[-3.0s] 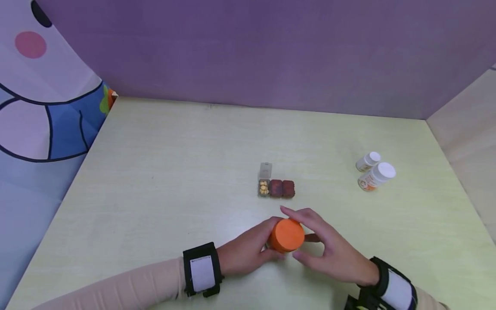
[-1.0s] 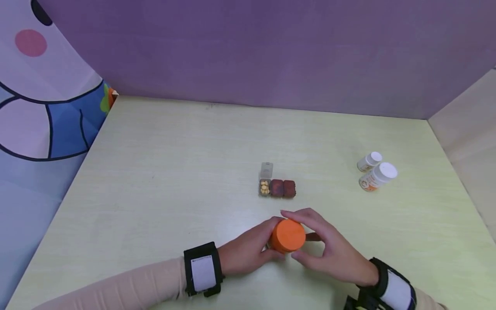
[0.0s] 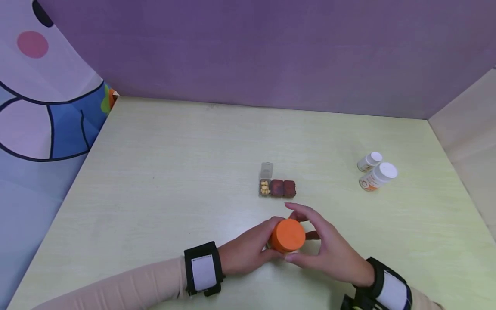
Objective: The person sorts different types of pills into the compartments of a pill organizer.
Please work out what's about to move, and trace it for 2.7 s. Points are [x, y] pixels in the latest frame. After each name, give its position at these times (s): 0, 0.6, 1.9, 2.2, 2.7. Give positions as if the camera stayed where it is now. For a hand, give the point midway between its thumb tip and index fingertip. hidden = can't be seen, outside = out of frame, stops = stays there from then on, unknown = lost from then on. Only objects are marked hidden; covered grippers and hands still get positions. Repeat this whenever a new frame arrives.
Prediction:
left hand: [284, 235] [285, 234] [267, 218] [259, 183] [260, 186]

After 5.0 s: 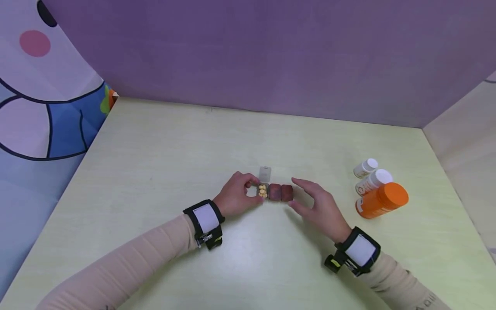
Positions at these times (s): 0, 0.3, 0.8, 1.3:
left hand: [258, 191] [258, 191] [258, 171] [260, 168]
right hand: [287, 190] [276, 191] stops

